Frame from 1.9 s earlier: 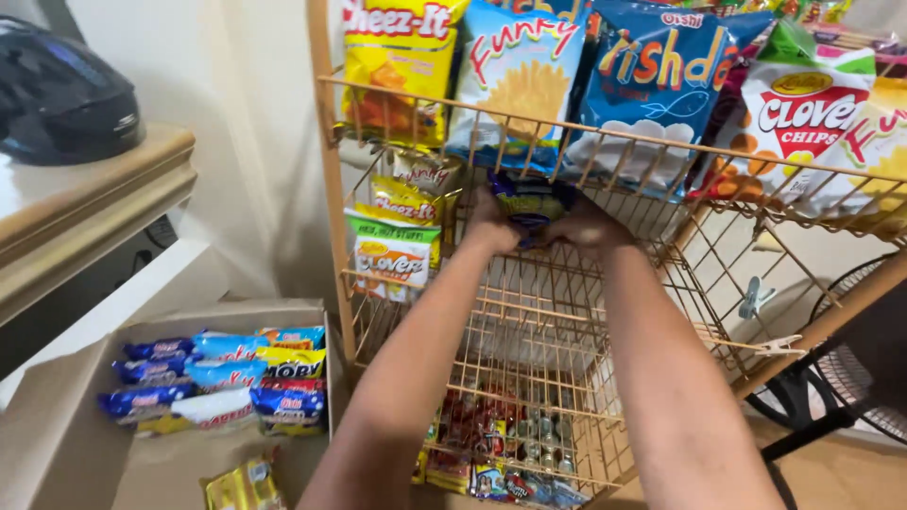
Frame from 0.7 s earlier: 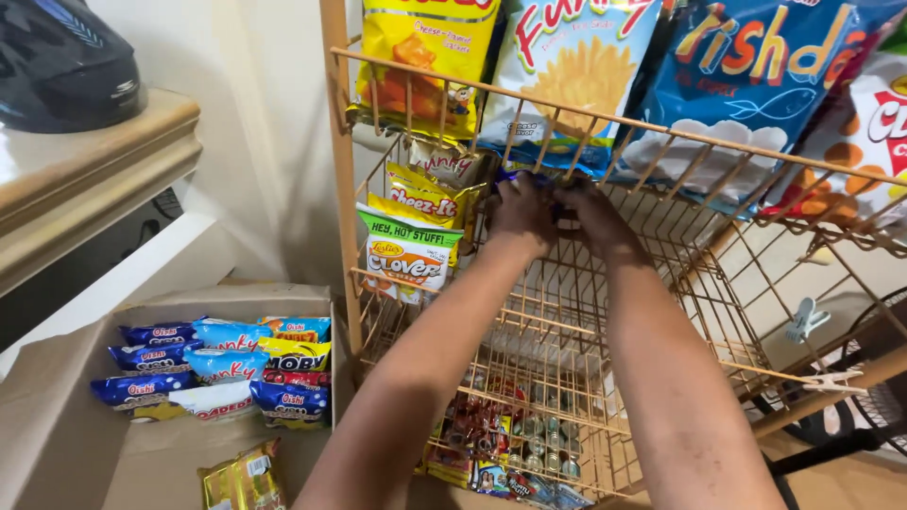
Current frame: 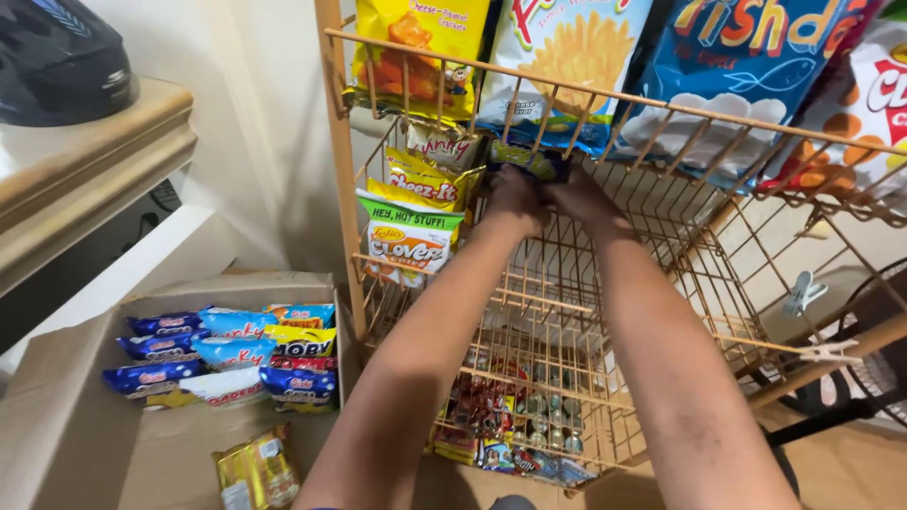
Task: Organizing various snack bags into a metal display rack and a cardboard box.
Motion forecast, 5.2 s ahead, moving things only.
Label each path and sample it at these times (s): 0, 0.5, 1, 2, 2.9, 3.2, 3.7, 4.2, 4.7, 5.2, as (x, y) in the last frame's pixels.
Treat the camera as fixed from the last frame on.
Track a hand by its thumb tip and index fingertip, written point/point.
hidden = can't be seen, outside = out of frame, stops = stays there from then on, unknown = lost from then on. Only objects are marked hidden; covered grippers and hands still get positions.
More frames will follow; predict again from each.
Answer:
dark purple snack bag: (527, 163) (526, 140) stops
gold snack bag: (256, 472) (256, 472) (249, 479) (196, 466) (387, 440) (541, 315) hidden hidden hidden (551, 172)
white Loaded snack bag: (224, 390) (224, 390) (224, 390) (218, 424) (411, 379) (585, 272) (548, 202) (527, 164) stops
blue Oishi fish crackers bag: (299, 388) (299, 388) (259, 427) (271, 425) (400, 497) (545, 356) (562, 245) (561, 210) (564, 217) (563, 205)
left hand: (542, 213)/(494, 163) (443, 375)/(451, 320) outside/(223, 457) (185, 490)/(170, 470) (352, 476)/(357, 443) (503, 331)/(508, 237) (587, 205)/(543, 150) (560, 241)/(537, 193) (579, 234)/(527, 170) (553, 245)/(512, 185)
right hand: (532, 190)/(527, 165) (525, 250)/(539, 220) (242, 476)/(228, 406) (256, 463)/(262, 432) outside/(433, 488) (568, 385)/(613, 352) (601, 223)/(595, 193) (573, 211)/(585, 180) (569, 235)/(579, 194) (555, 231)/(573, 191)

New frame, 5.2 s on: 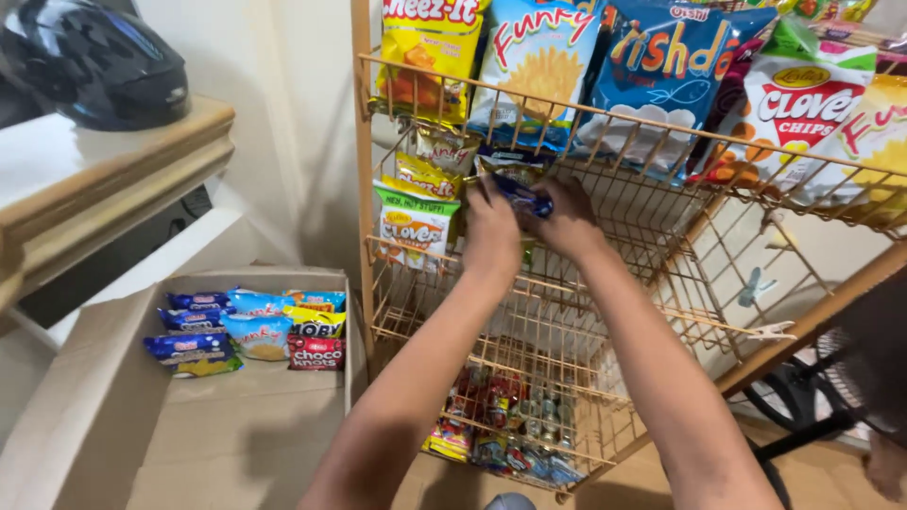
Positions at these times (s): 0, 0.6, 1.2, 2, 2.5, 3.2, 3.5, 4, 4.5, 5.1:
gold snack bag: (510, 173) (487, 223) stops
blue Oishi fish crackers bag: (522, 201) (486, 218) (473, 255) stops
stack of blue Oishi fish crackers bags: (194, 334) (194, 334) (194, 334) (190, 322) (218, 322) (226, 362) (198, 366) (253, 365) (345, 353) (445, 362)
left hand: (511, 233)/(477, 182) (441, 307)/(435, 265) (325, 390)/(319, 354) (167, 360)/(154, 321) (200, 330)/(196, 288) (170, 401)/(163, 326) (142, 390)/(132, 321) (208, 406)/(205, 311) (285, 423)/(289, 301) (399, 409)/(385, 308)
right hand: (516, 223)/(530, 190) (489, 231)/(506, 185) (327, 361)/(336, 334) (227, 380)/(225, 338) (217, 369)/(207, 308) (248, 365)/(229, 310) (208, 388)/(194, 299) (214, 433)/(263, 298) (303, 429)/(355, 319) (417, 449)/(457, 343)

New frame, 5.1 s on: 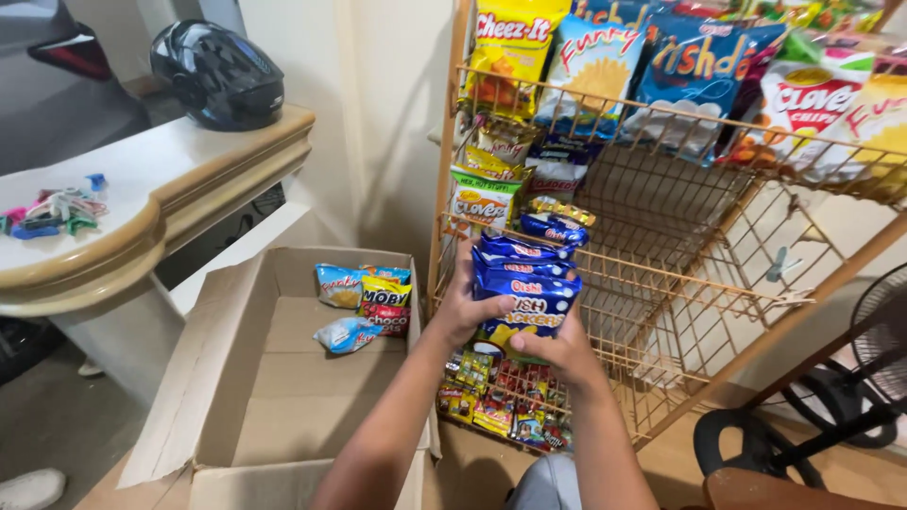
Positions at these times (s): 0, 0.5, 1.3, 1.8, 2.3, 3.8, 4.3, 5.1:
blue Oishi fish crackers bag: (553, 228) (553, 228) (549, 176) (563, 151) stops
stack of blue Oishi fish crackers bags: (523, 295) (650, 283) (610, 199) (583, 194) (566, 205) (559, 207) stops
left hand: (509, 302)/(490, 237) (558, 261)/(553, 245) (541, 212)/(557, 184) (548, 216)/(535, 178) (540, 228)/(517, 190) (541, 238)/(557, 182) (532, 234)/(573, 178) (535, 261)/(546, 191)
right hand: (518, 338)/(541, 269) (643, 322)/(646, 276) (613, 213)/(612, 195) (569, 230)/(572, 210) (563, 240)/(582, 201) (571, 195)/(577, 175) (575, 212)/(570, 187) (593, 179)/(588, 196)

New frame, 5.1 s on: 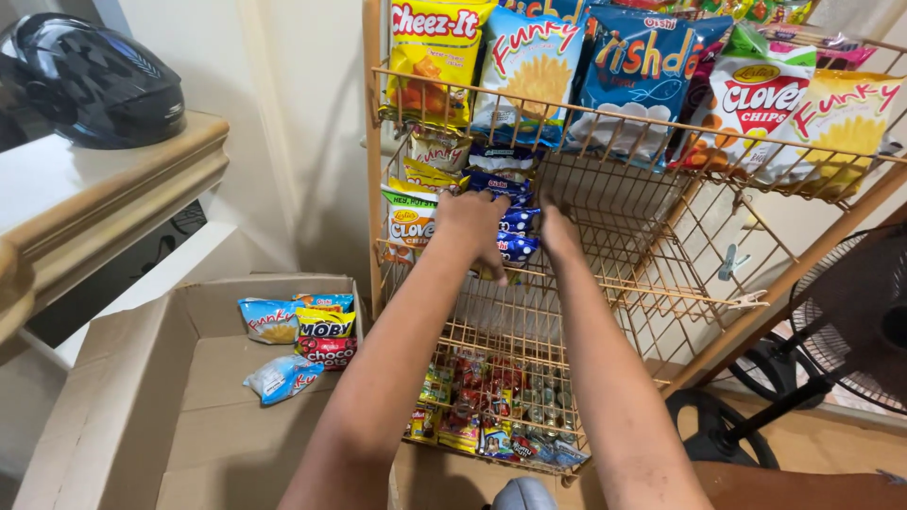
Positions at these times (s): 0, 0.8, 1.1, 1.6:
left hand: (494, 285)/(500, 206) (514, 279)/(525, 195) (513, 251)/(506, 210) (491, 282)/(496, 223)
right hand: (548, 188)/(545, 204) (548, 188)/(515, 201) (552, 187)/(524, 213) (548, 196)/(549, 214)

